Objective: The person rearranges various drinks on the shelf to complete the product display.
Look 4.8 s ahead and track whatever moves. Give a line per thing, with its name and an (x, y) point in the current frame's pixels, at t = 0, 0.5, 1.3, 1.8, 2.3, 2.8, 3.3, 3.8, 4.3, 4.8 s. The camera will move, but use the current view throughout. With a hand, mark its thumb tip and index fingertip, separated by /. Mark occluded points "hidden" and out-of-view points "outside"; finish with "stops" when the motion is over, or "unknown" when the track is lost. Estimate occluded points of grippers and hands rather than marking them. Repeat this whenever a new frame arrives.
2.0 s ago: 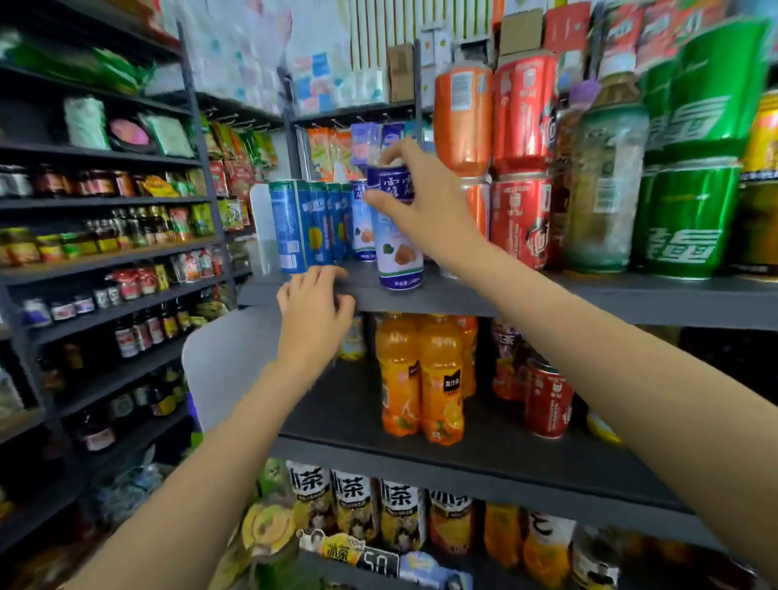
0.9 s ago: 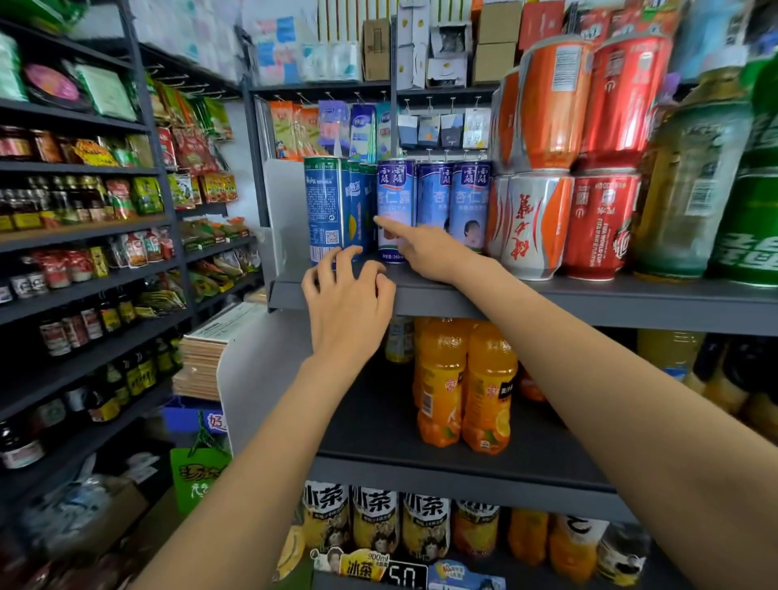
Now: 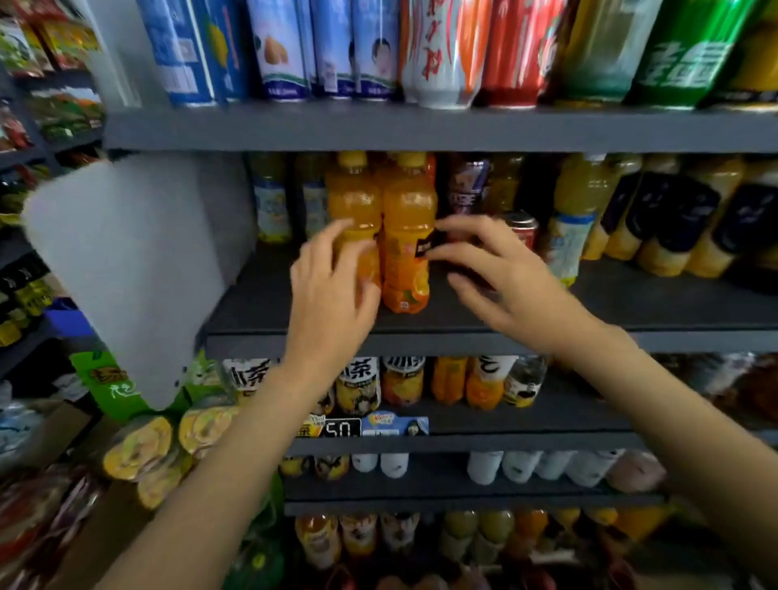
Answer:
clear lemon water bottle with yellow neck tag: (525, 380) (532, 379) outside outside outside outside outside outside stops
left hand: (365, 276)/(364, 236) (509, 396)/(507, 375) (724, 369)/(713, 336) outside outside outside outside outside outside outside
right hand: (447, 277)/(432, 253) (532, 402)/(548, 371) (760, 462)/(767, 412) outside outside outside outside outside outside outside

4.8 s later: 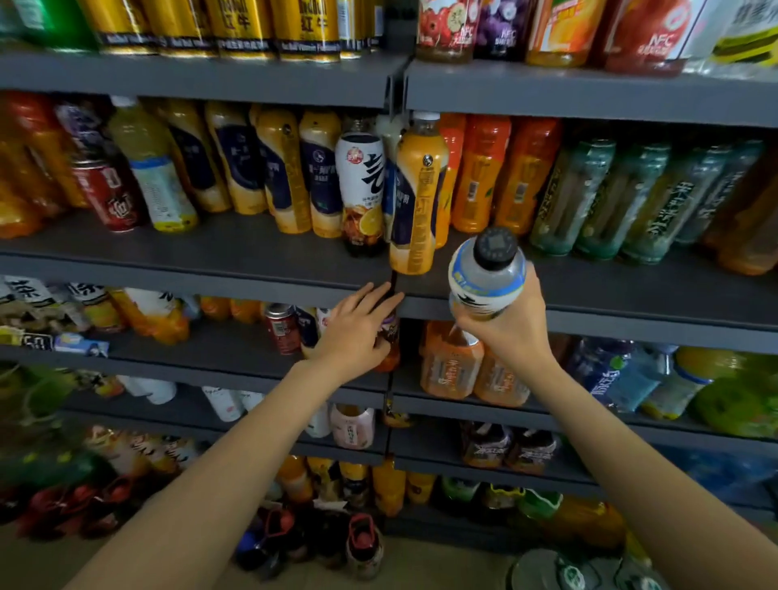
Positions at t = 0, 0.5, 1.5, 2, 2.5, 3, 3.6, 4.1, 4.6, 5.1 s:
white and pale blue sparkling water bottle: (486, 277) (433, 298) (151, 333) (129, 308) (133, 302) (115, 299) (115, 299) (144, 303) (170, 306) (185, 309)
small orange drink bottle with yellow label: (127, 306) (127, 306) (127, 306) (127, 306) (121, 296) (104, 301) (123, 296) (122, 299) (116, 302) (116, 302)
white and orange sparkling drink bottle: (158, 314) (158, 314) (158, 314) (158, 314) (158, 314) (179, 312) (172, 307) (164, 305) (165, 305) (147, 304)
red cola can: (283, 328) (283, 328) (283, 328) (283, 328) (283, 328) (283, 328) (283, 328) (283, 328) (283, 328) (269, 319)
left hand: (386, 333)/(400, 285) (411, 383)/(397, 311) (126, 378)/(131, 355) (121, 336)/(114, 324) (137, 313)/(122, 305) (119, 326)/(102, 313) (135, 319)/(117, 301) (134, 328)/(121, 311) (160, 334)/(150, 318) (144, 347)/(142, 330)
right hand: (452, 304)/(483, 259) (397, 345)/(431, 276) (172, 340)/(211, 310) (164, 306)/(194, 295) (181, 326)/(214, 317) (162, 329)/(187, 322) (154, 326)/(182, 319) (183, 326)/(216, 315) (189, 329)/(224, 312) (251, 328)/(270, 310)

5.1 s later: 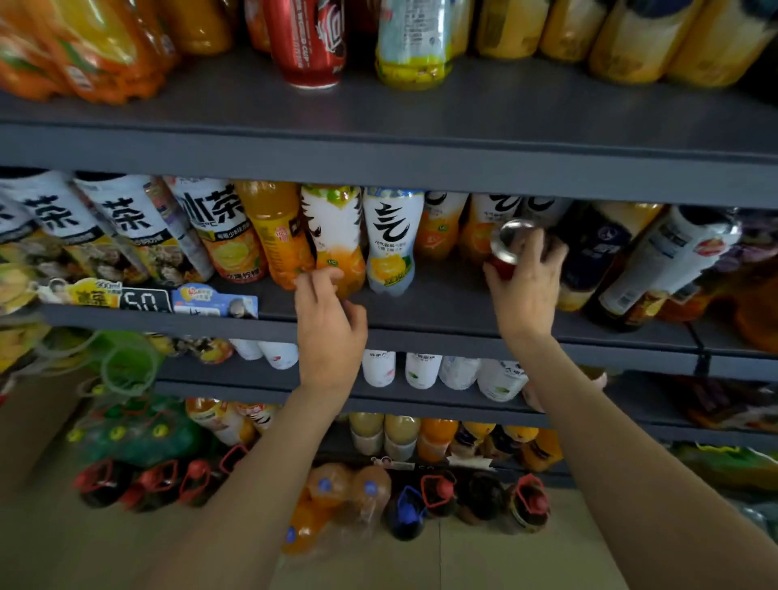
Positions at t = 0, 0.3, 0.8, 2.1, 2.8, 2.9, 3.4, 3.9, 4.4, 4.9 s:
red cola can: (511, 252) (532, 293) hidden hidden hidden hidden hidden hidden hidden hidden
left hand: (345, 303)/(339, 277) (368, 267)/(357, 224) unknown
right hand: (491, 266)/(523, 236) (511, 302)/(569, 239) unknown

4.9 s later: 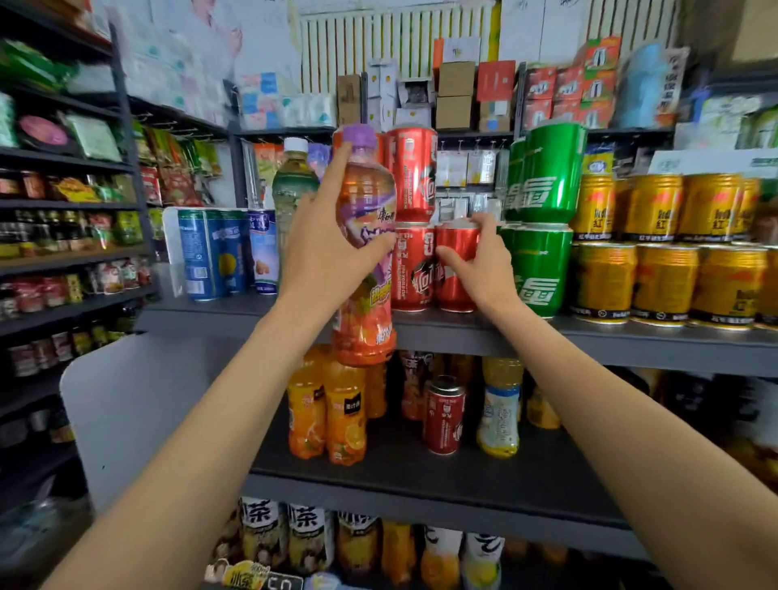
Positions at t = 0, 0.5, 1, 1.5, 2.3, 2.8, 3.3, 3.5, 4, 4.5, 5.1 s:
red cola can: (457, 266) (454, 262) (488, 274) hidden hidden hidden hidden hidden hidden hidden hidden
iced tea bottle with purple label and cap: (363, 247) (362, 298) (600, 338) outside outside outside outside outside outside outside outside
left hand: (395, 233)/(347, 138) (395, 287)/(356, 196) (631, 332)/(596, 229) outside outside outside outside outside outside outside outside
right hand: (435, 247)/(468, 219) (481, 279)/(464, 267) (595, 409)/(592, 324) outside outside outside outside outside outside outside outside

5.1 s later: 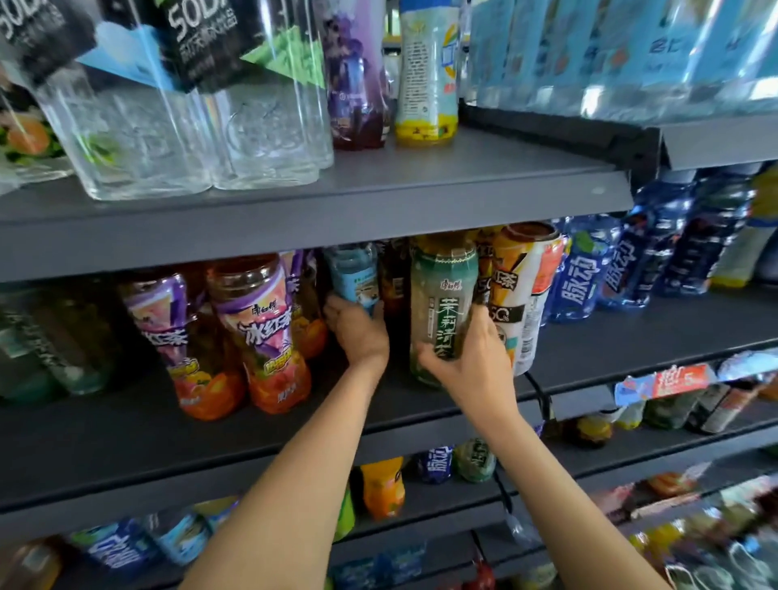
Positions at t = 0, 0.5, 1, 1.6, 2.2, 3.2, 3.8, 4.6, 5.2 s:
jasmine tea bottle with green label: (442, 307) (424, 321) (43, 398) (88, 326) hidden hidden hidden hidden hidden
small water bottle with blue cap and label: (355, 280) (337, 355) outside outside outside outside outside outside outside
left hand: (379, 305)/(337, 293) (367, 403)/(329, 348) outside outside (4, 500)/outside outside outside outside outside
right hand: (418, 341)/(458, 321) (402, 367)/(437, 333) (43, 475)/(95, 398) (96, 351)/(161, 320) outside outside outside outside outside

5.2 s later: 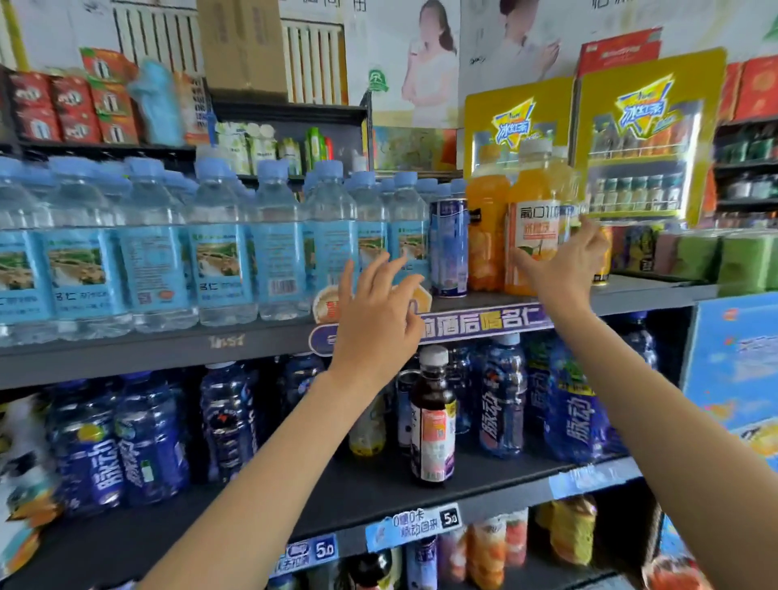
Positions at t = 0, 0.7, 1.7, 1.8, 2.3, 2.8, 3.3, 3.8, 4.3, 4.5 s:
orange juice bottle with white cap and label: (537, 219) (392, 156) outside outside outside outside outside outside stops
left hand: (406, 310)/(412, 285) (235, 313)/(232, 274) unknown
right hand: (515, 248)/(581, 215) (363, 219)/(417, 153) unknown

